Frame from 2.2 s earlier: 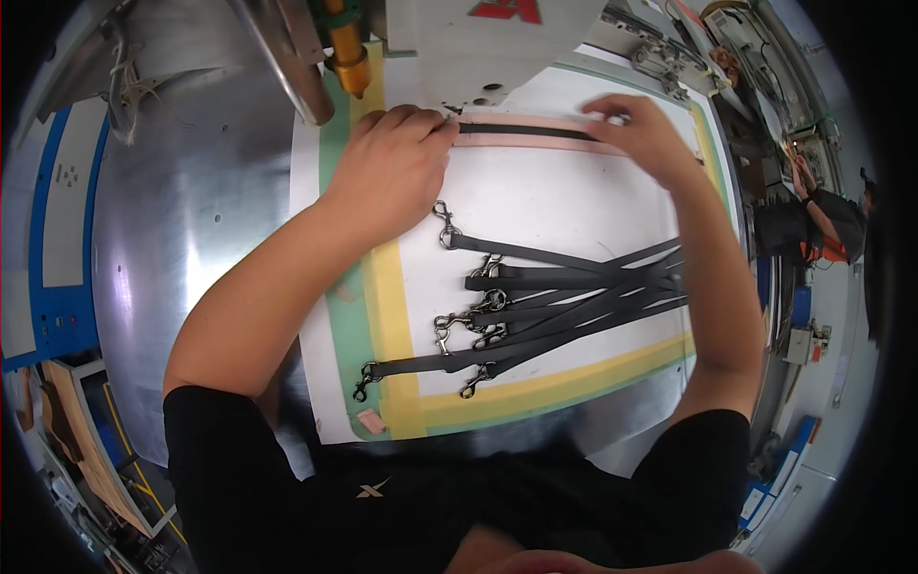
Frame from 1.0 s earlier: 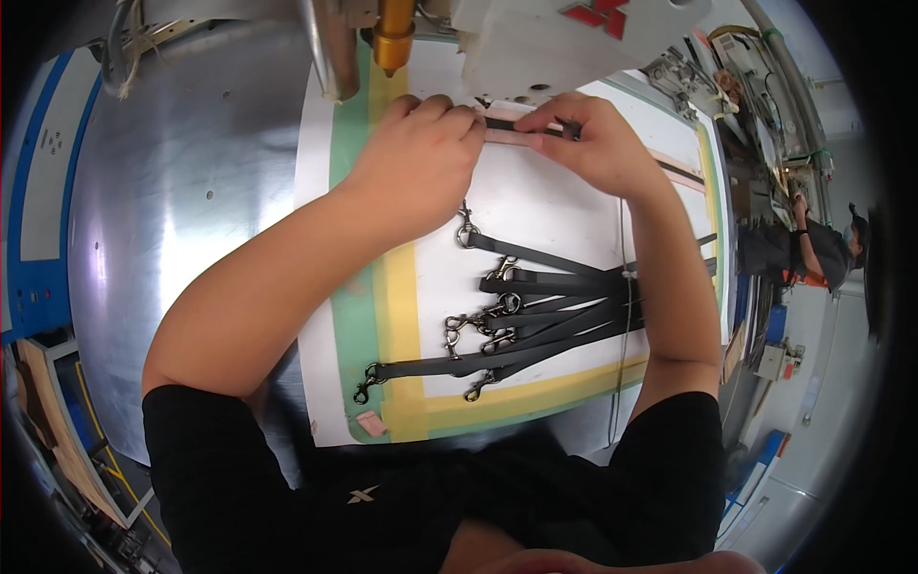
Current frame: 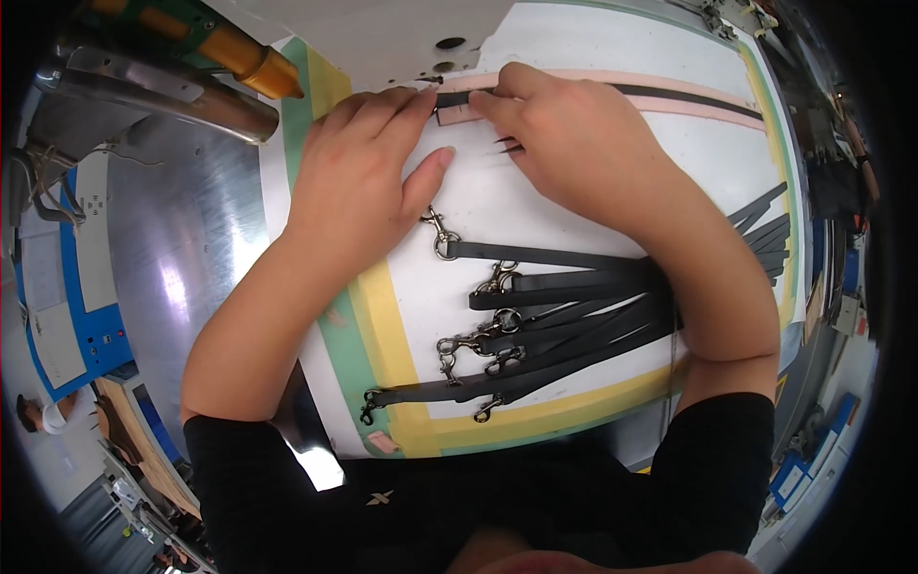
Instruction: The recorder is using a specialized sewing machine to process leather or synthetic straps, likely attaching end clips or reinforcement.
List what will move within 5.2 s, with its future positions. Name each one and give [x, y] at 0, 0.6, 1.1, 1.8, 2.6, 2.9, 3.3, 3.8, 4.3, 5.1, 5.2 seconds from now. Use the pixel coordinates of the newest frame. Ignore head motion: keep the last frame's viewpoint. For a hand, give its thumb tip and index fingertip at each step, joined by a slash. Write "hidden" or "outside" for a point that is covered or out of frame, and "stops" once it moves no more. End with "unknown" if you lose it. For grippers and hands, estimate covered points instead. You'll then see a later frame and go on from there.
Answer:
white template sheet with taped edges: [559, 227] [559, 227] [559, 227] [559, 227] [559, 227] [559, 227] [559, 227] [559, 227] [557, 230] [576, 221] [577, 216]
black thread snips on a cord: [515, 145] [511, 146] [510, 119] [516, 123] [507, 125] [507, 123] [506, 122] [512, 121] [526, 118] [564, 116] [601, 114]
right hand: [526, 127]/[501, 114] [529, 127]/[504, 114] [520, 114]/[486, 101] [527, 111]/[486, 100] [517, 111]/[482, 106] [517, 111]/[490, 107] [521, 111]/[487, 102] [525, 111]/[486, 99] [534, 109]/[493, 96] [576, 105]/[540, 87] [617, 109]/[570, 84]

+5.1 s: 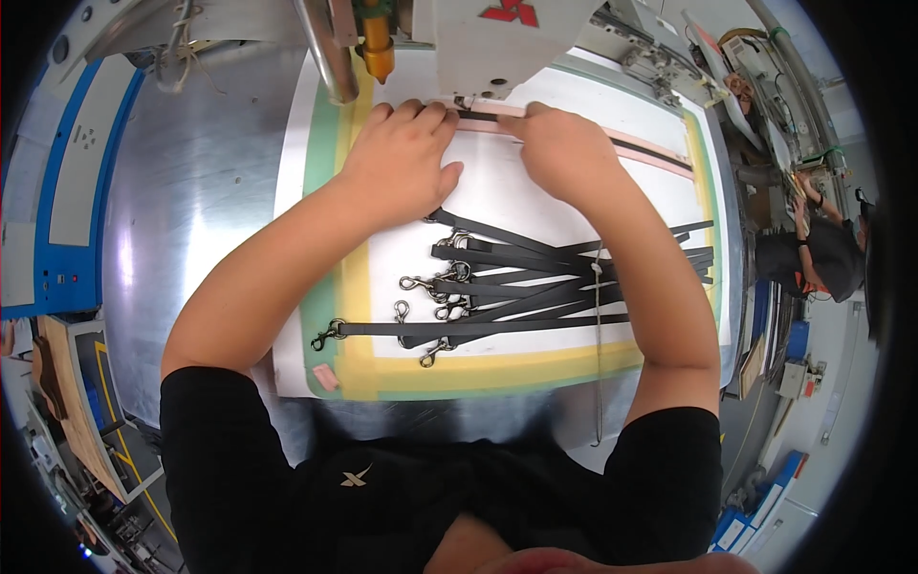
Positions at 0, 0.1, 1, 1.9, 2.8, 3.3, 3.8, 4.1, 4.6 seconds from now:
black strap with metal snap hook: [571, 132] [567, 127] [554, 122] [529, 113] [517, 112] [511, 112] [514, 112] stops
black thread snips on a cord: [524, 146] [552, 150] [593, 152] [606, 155] [623, 160] [642, 169] [634, 172] stops
left hand: [451, 163]/[450, 116] [457, 159]/[452, 114] [506, 169]/[475, 113] [561, 176]/[522, 115] [603, 183]/[570, 126] [607, 185]/[576, 128] [630, 191]/[605, 134] [624, 194]/[598, 136] [585, 177]/[557, 129]
right hand: [534, 139]/[510, 124] [564, 147]/[534, 126] [608, 157]/[578, 126] [615, 156]/[591, 130] [636, 165]/[611, 137] [656, 169]/[635, 146] [644, 174]/[633, 145] [647, 181]/[637, 152] [642, 177]/[630, 145]

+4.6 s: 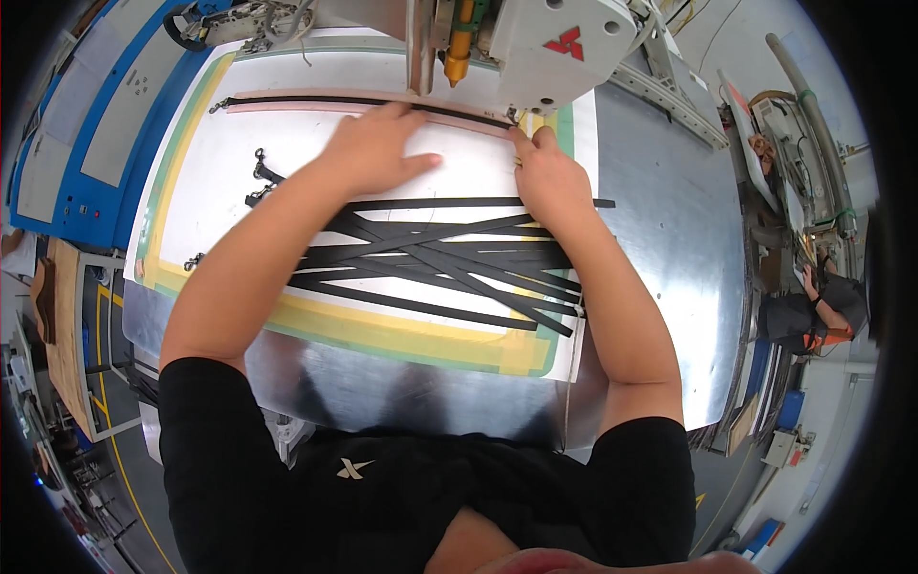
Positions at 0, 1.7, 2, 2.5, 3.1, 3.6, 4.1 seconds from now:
black strap with metal snap hook: [373, 102] [414, 105] [424, 105] [409, 104] [422, 111] [457, 120] [470, 116]
white template sheet with taped edges: [356, 187] [399, 187] [399, 190] [389, 187] [401, 190] [431, 196] [435, 197]
black thread snips on a cord: [519, 164] [565, 149] [620, 141] [564, 159] [584, 167] [525, 151] [407, 138]
left hand: [434, 159]/[420, 117] [324, 117]/[317, 97] [325, 108]/[312, 94] [321, 114]/[308, 97] [310, 125]/[308, 103] [338, 142]/[346, 113] [373, 153]/[372, 105]
right hand: [527, 166]/[518, 134] [565, 146]/[567, 141] [605, 141]/[613, 132] [579, 170]/[562, 147] [589, 169]/[581, 155] [530, 154]/[523, 141] [423, 135]/[425, 129]

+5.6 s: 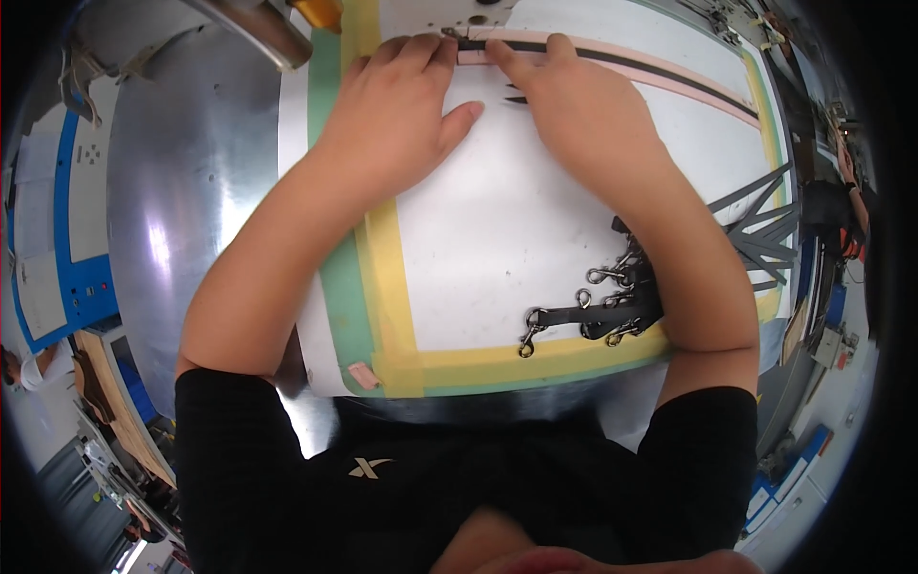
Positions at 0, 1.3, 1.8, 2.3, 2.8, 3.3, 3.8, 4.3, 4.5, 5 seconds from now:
black strap with metal snap hook: [617, 59] [607, 58] [602, 59] [623, 61] [627, 62] [623, 56] [619, 56] [601, 47] stops
white template sheet with taped edges: [574, 175] [574, 175] [574, 175] [587, 173] [577, 164] [573, 153] [571, 150] [560, 146] stops
black thread snips on a cord: [522, 95] [527, 93] [524, 92] [531, 88] [550, 80] [615, 80] [648, 90] [662, 95] [657, 96] [712, 114]
left hand: [466, 102]/[444, 43] [469, 105]/[447, 41] [484, 99]/[439, 45] [494, 106]/[465, 42] [497, 94]/[462, 39] [525, 96]/[487, 38] [576, 112]/[521, 47] [633, 113]/[577, 43] [644, 124]/[589, 52] [639, 120]/[578, 49]
right hand: [544, 92]/[509, 44] [517, 157]/[539, 92] [552, 92]/[512, 46] [554, 85]/[524, 40] [573, 77]/[539, 43] [639, 86]/[600, 54] [665, 92]/[628, 58] [683, 99]/[651, 63] [680, 99]/[644, 60] [732, 122]/[699, 80]

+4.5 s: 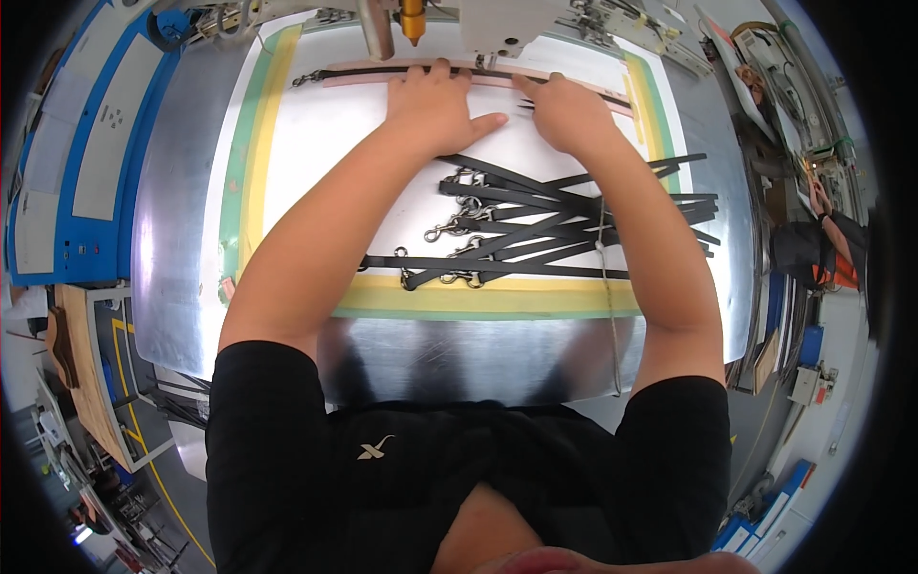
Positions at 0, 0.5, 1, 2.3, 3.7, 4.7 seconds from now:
black strap with metal snap hook: [470, 72] [468, 69] [464, 68] [474, 69] [455, 69] [417, 105]
black thread snips on a cord: [529, 105] [595, 117] [587, 116] [600, 128] [592, 132] [617, 136]
left hand: [502, 124]/[465, 76] [501, 123]/[457, 75] [557, 133]/[517, 84] [567, 132]/[540, 84] [479, 106]/[462, 75] [223, 149]/[216, 180]
right hand: [547, 103]/[520, 78] [614, 120]/[582, 90] [608, 120]/[575, 89] [615, 131]/[598, 107] [608, 135]/[585, 100] [620, 146]/[618, 118]

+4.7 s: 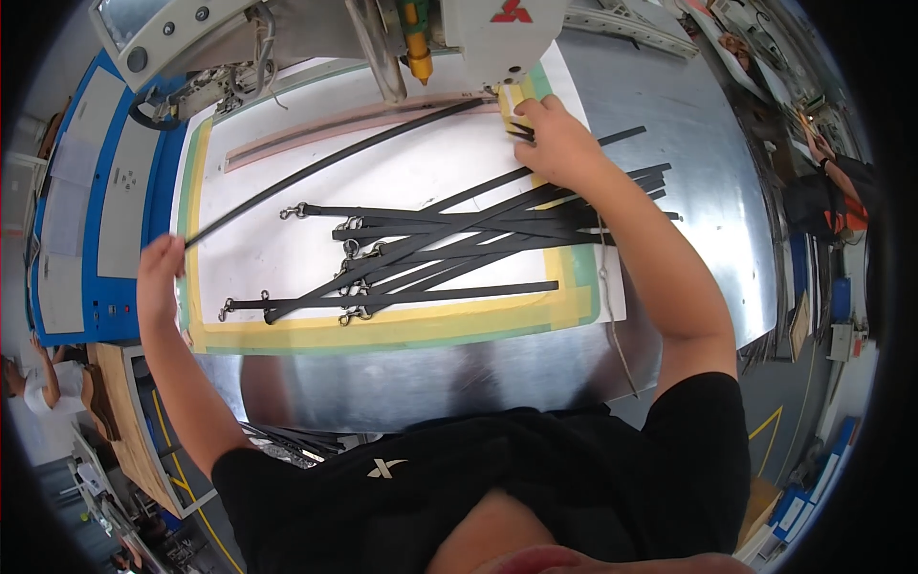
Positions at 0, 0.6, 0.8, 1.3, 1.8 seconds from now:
black strap with metal snap hook: [327, 161] [329, 238] [328, 250] [314, 248] [212, 218]
black thread snips on a cord: [525, 132] [468, 121] [468, 120] [529, 224] [509, 240]
left hand: [179, 238]/[180, 262] [204, 362]/[213, 382] [204, 362]/[213, 380] [303, 263]/[290, 246] [220, 240]/[216, 228]
right hand: [528, 142]/[524, 112] [480, 129]/[468, 117] [483, 128]/[471, 120] [524, 224]/[513, 200] [511, 247]/[494, 223]

